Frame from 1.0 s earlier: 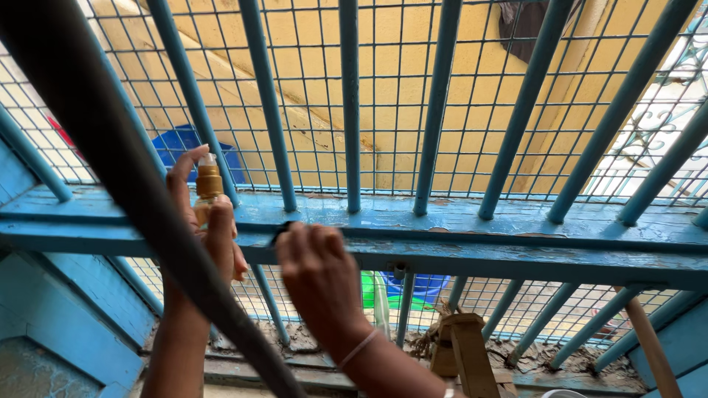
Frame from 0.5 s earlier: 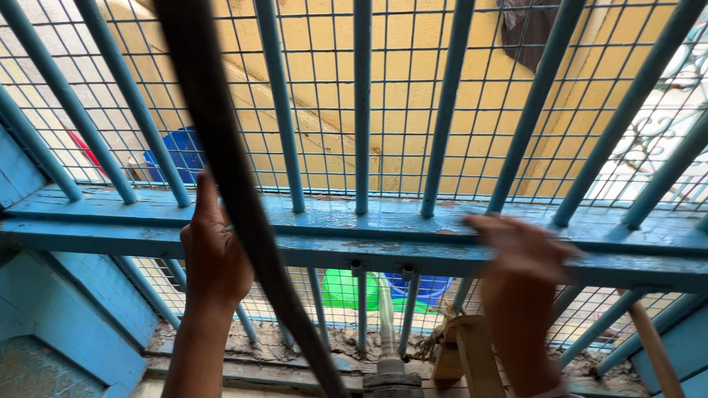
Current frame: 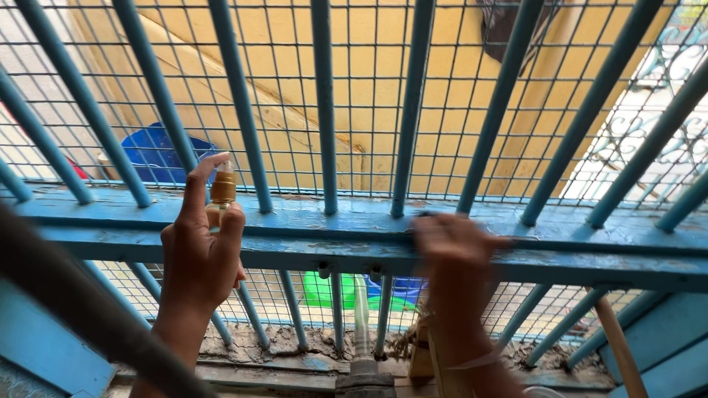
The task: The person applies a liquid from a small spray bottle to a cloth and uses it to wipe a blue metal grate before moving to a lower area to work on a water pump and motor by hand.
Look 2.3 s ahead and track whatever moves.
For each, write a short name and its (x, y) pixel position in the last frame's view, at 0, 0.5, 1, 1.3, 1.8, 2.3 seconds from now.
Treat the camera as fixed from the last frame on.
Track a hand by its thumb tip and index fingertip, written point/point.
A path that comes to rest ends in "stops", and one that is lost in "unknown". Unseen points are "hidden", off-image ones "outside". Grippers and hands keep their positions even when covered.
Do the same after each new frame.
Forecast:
small gold spray bottle: (221, 201) (341, 223) (322, 235) (338, 240) (345, 240) (351, 231)
small black cloth: (421, 226) (494, 242) (577, 262) (415, 232) (535, 254) hidden
left hand: (232, 201)/(225, 157) (344, 236)/(350, 186) (325, 246)/(335, 200) (347, 252)/(356, 201) (352, 250)/(360, 199) (359, 241)/(365, 193)
right hand: (430, 225)/(430, 219) (385, 237)/(389, 232) (595, 283)/(585, 263) (407, 261)/(413, 253) (551, 260)/(539, 245) (435, 265)/(436, 274)

